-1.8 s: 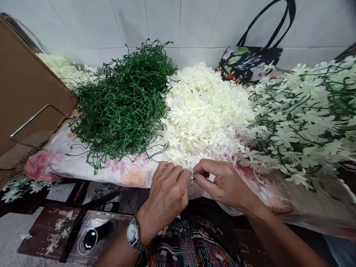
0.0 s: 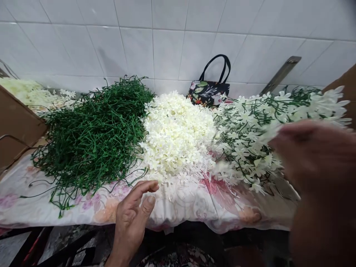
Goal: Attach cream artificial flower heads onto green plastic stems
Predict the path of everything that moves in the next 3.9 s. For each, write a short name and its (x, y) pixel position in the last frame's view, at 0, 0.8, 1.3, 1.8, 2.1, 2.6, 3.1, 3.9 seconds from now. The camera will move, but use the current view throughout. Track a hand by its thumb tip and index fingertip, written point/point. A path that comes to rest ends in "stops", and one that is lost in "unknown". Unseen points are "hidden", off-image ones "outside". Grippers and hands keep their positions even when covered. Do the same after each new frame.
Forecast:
cream flower head: hidden hidden hidden (184, 197) (168, 200) (164, 196) (173, 199) (174, 211)
left hand: (150, 196)/(155, 185) (150, 192)/(157, 191) (160, 194)/(167, 196) (177, 195)/(183, 196) (166, 200)/(166, 205) (163, 197)/(159, 203) (168, 200)/(172, 203) (171, 207)/(177, 215)

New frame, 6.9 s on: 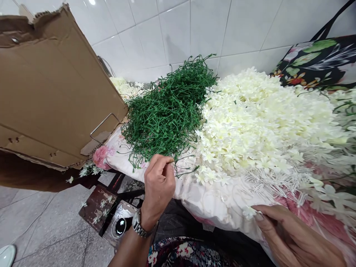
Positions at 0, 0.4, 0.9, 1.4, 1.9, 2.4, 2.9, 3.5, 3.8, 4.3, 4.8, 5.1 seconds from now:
cream flower head: hidden (250, 213) (253, 239) (245, 246) (226, 247) (237, 243) (232, 240) (235, 244) (236, 244) (237, 242) (234, 235) (232, 233)
green plastic stem: (175, 165) (173, 166) (228, 214) (226, 215) (220, 232) (222, 227) (225, 233) (228, 237) (229, 238) (231, 237) (226, 232) (224, 231)
left hand: (167, 162)/(174, 163) (164, 162)/(177, 157) (212, 207)/(222, 213) (211, 207)/(213, 209) (214, 222)/(228, 240) (217, 221)/(228, 230) (217, 228)/(229, 241) (221, 230)/(231, 249) (222, 231)/(233, 251) (223, 230)/(234, 251) (227, 227)/(234, 243) (226, 225)/(230, 239)

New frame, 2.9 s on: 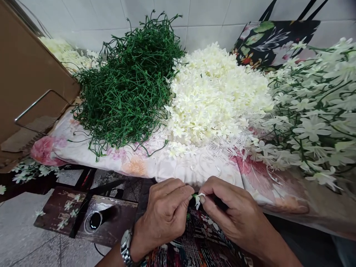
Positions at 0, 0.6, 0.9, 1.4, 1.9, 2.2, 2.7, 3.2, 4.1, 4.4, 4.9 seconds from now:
cream flower head: (198, 200) (200, 202) (201, 202) (202, 200) (200, 195) (198, 194) (198, 191) (198, 187) (195, 186) stops
green plastic stem: (193, 196) (195, 198) (196, 199) (197, 198) (193, 195) (192, 194) (194, 192) (195, 195) (188, 203) (189, 208) (193, 208)
left hand: (186, 194)/(196, 201) (190, 195)/(198, 207) (191, 195)/(199, 208) (191, 194)/(200, 208) (194, 190)/(200, 202) (193, 189)/(197, 200) (191, 189)/(200, 199) (192, 185)/(197, 199) (191, 183)/(196, 195) (188, 184)/(194, 195) (187, 184)/(195, 192)
right hand: (206, 194)/(204, 202) (203, 197)/(202, 202) (205, 197)/(203, 203) (205, 195)/(204, 201) (204, 194)/(200, 191) (205, 194)/(202, 192) (204, 190)/(199, 194) (203, 185)/(198, 188) (203, 186)/(197, 183) (200, 194)/(196, 186) (201, 189)/(196, 188)

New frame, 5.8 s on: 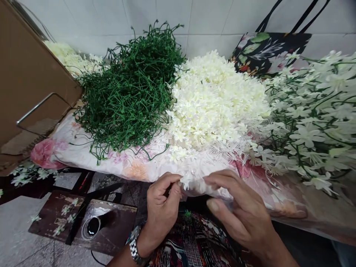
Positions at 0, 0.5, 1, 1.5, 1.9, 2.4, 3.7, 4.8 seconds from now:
cream flower head: (187, 181) (179, 186) (160, 178) hidden hidden hidden hidden (180, 178)
green plastic stem: (186, 208) (190, 193) (177, 173) (193, 159) (190, 158) (181, 156) (191, 163) (193, 173)
cream flower head: hidden hidden hidden hidden hidden (189, 155) (202, 172) (210, 174)
left hand: (179, 182)/(186, 185) (189, 192)/(187, 193) (181, 172)/(182, 176) (182, 158)/(190, 156) (181, 161)/(189, 163) (191, 156)/(190, 159) (208, 170)/(190, 174) (191, 174)/(203, 176)
right hand: (204, 199)/(199, 185) (203, 197)/(191, 200) (214, 158)/(214, 165) (220, 159)/(217, 165) (228, 159)/(221, 160) (223, 165)/(221, 167) (209, 170)/(207, 172) (214, 173)/(215, 179)

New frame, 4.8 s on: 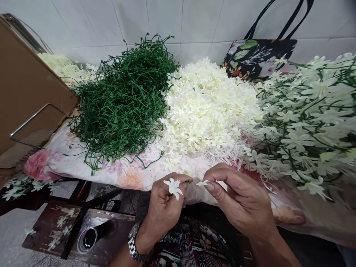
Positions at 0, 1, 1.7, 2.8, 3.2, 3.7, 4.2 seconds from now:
cream flower head: (174, 188) (189, 194) (188, 190) (188, 188) (189, 187) (177, 189) (181, 187)
green plastic stem: (187, 182) (182, 194) (180, 191) (180, 190) (181, 189) (183, 186) (175, 192)
cream flower head: (202, 183) (194, 183) (192, 183) (192, 179) (193, 182) (195, 186) (192, 184)
left hand: (185, 183)/(197, 185) (184, 191)/(190, 202) (180, 192)/(187, 199) (184, 186)/(186, 199) (181, 189)/(184, 198) (185, 184)/(193, 195) (183, 185)/(189, 197)
right hand: (207, 182)/(207, 188) (200, 181)/(197, 188) (197, 185)/(194, 184) (202, 182)/(196, 188) (199, 184)/(194, 188) (204, 189)/(198, 191) (199, 184)/(196, 189)

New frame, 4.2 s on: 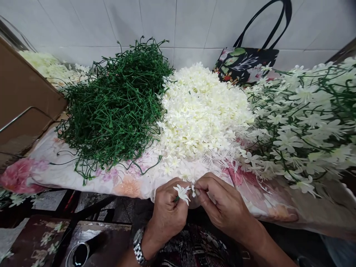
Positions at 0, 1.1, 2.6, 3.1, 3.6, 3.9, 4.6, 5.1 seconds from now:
cream flower head: (182, 194) (183, 204) hidden hidden hidden hidden hidden hidden
green plastic stem: (176, 199) (190, 196) hidden hidden hidden hidden hidden hidden
cream flower head: hidden hidden hidden hidden (189, 178) (184, 175) (179, 174) (188, 189)
left hand: (183, 191)/(191, 203) (183, 196)/(195, 200) (219, 208)/(218, 199) unknown

